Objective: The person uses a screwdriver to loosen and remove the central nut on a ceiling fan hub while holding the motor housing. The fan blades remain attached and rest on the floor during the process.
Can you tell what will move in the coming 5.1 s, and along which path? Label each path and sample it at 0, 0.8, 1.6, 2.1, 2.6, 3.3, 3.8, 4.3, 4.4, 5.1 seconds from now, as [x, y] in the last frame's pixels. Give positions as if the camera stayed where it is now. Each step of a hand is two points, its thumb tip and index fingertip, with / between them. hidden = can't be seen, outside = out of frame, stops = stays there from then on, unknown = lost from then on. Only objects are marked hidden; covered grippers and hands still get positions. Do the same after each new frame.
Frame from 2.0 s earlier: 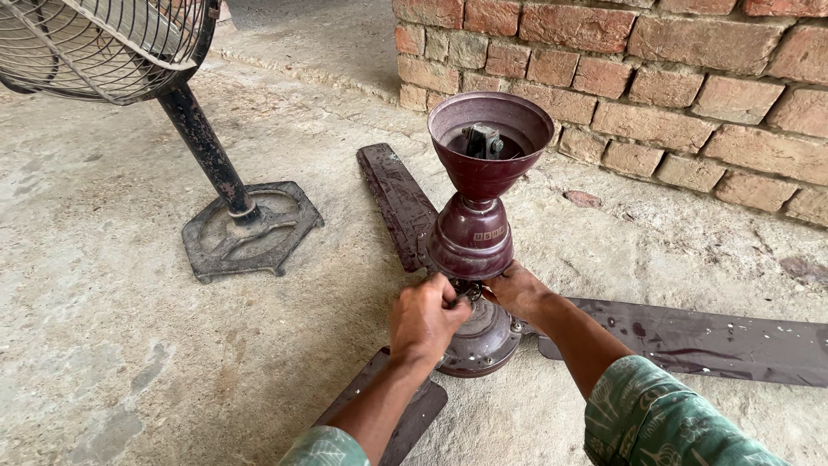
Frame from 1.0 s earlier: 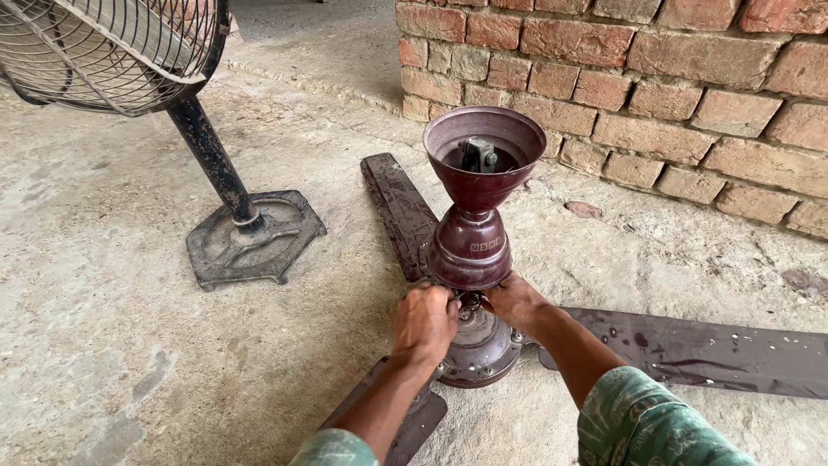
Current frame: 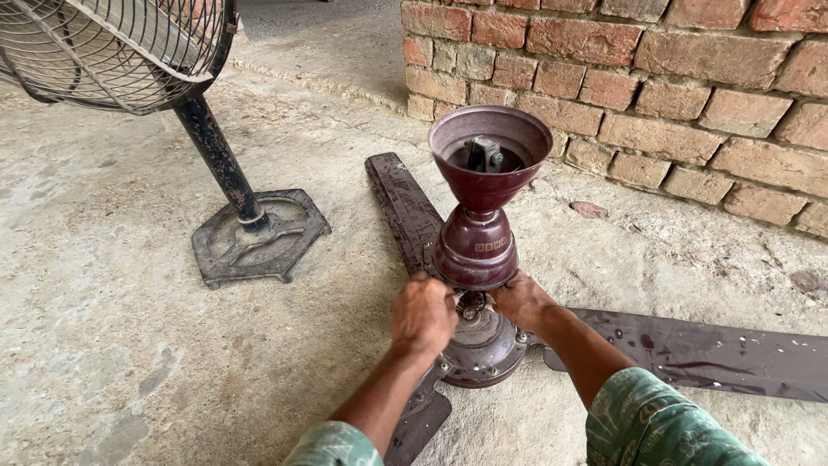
left hand: [445, 306]/[451, 309] [457, 302]/[452, 312] [456, 314]/[453, 310] [461, 309]/[453, 308] [461, 303]/[458, 306] [457, 312]/[449, 316] [469, 305]/[459, 308] [459, 314]/[452, 313] [455, 316]/[452, 319] [453, 295]/[450, 309]

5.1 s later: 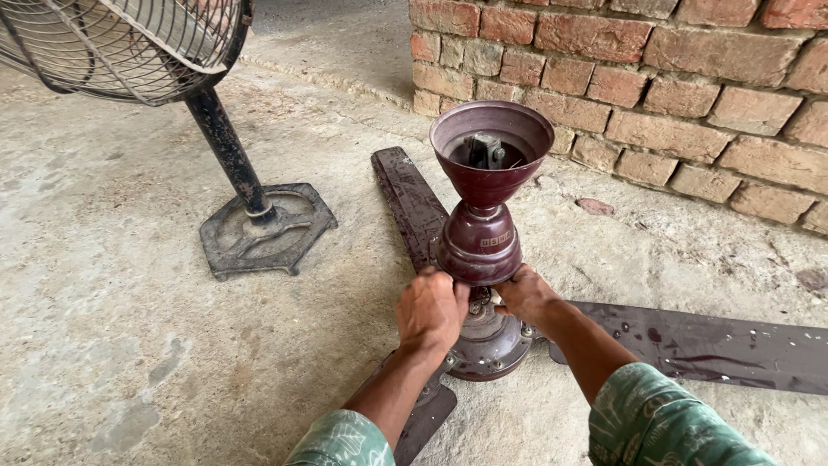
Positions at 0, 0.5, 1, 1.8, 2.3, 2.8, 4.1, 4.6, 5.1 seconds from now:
left hand: [459, 289]/[455, 302] [455, 285]/[453, 303] [458, 292]/[449, 299] [454, 299]/[443, 296] [450, 289]/[449, 287] [452, 294]/[446, 290] [470, 303]/[461, 312] stops

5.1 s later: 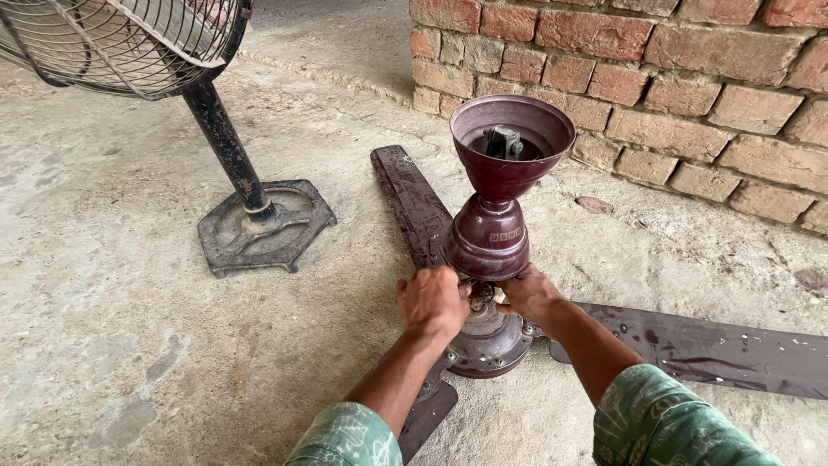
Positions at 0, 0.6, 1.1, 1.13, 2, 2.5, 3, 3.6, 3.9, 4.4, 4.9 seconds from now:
left hand: [464, 298]/[461, 300] [472, 293]/[461, 291] [465, 287]/[446, 273] [467, 289]/[444, 270] [460, 285]/[442, 271] [462, 283]/[435, 264] [462, 284]/[443, 256] [463, 297]/[458, 299] [463, 309]/[460, 306] [470, 295]/[450, 290] [455, 292]/[440, 273]

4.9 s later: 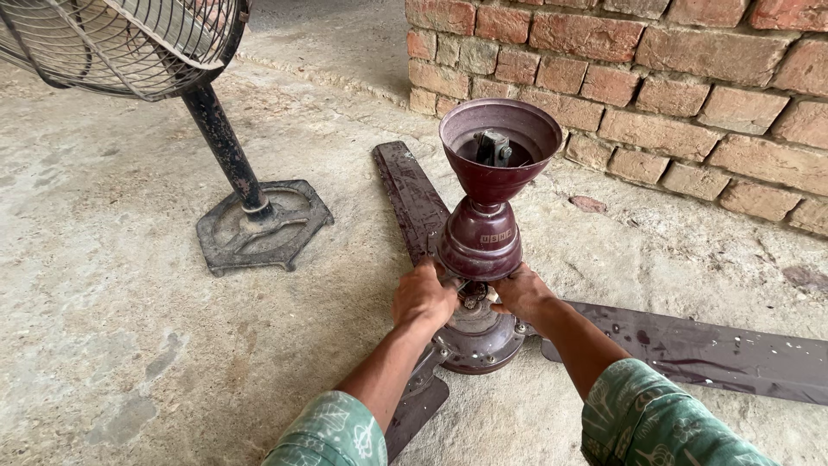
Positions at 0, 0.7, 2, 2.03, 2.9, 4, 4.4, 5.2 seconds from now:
left hand: [452, 291]/[438, 272] [455, 288]/[444, 281] [454, 283]/[435, 268] [455, 282]/[436, 267] [457, 307]/[438, 298] [451, 285]/[425, 266] [454, 282]/[421, 254] [443, 305]/[444, 298]

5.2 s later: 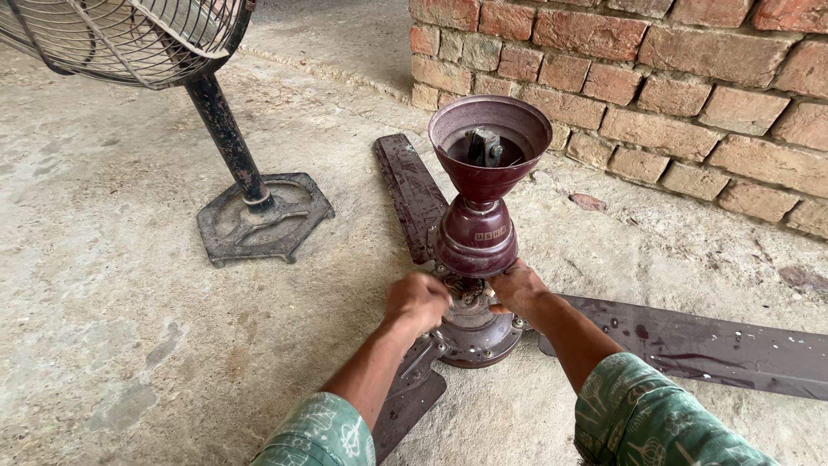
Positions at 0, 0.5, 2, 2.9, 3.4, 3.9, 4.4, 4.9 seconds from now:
small screwdriver: [449, 296] [446, 285] [449, 286] [440, 278] [445, 285] stops
left hand: [442, 302]/[443, 294] [439, 283]/[443, 280] [438, 282]/[429, 256] [447, 277]/[443, 272] [456, 286]/[452, 284] stops

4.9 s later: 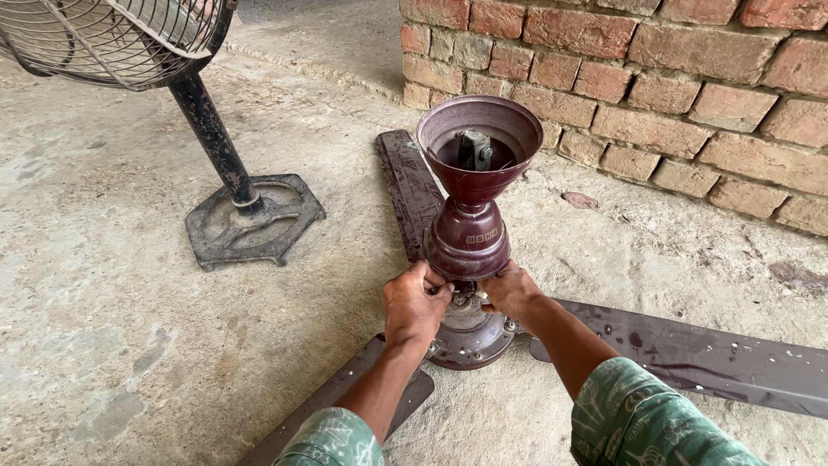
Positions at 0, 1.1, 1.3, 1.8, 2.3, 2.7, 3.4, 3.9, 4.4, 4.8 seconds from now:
small screwdriver: [437, 287] [447, 298] [449, 298] [460, 305] [455, 307] hidden hidden hidden hidden hidden
left hand: [447, 286]/[443, 284] [425, 304]/[434, 296] [434, 307]/[431, 302] [464, 319]/[447, 315] [454, 319]/[446, 314] [446, 307]/[442, 303] [448, 310]/[442, 305] [444, 300]/[446, 305] stops

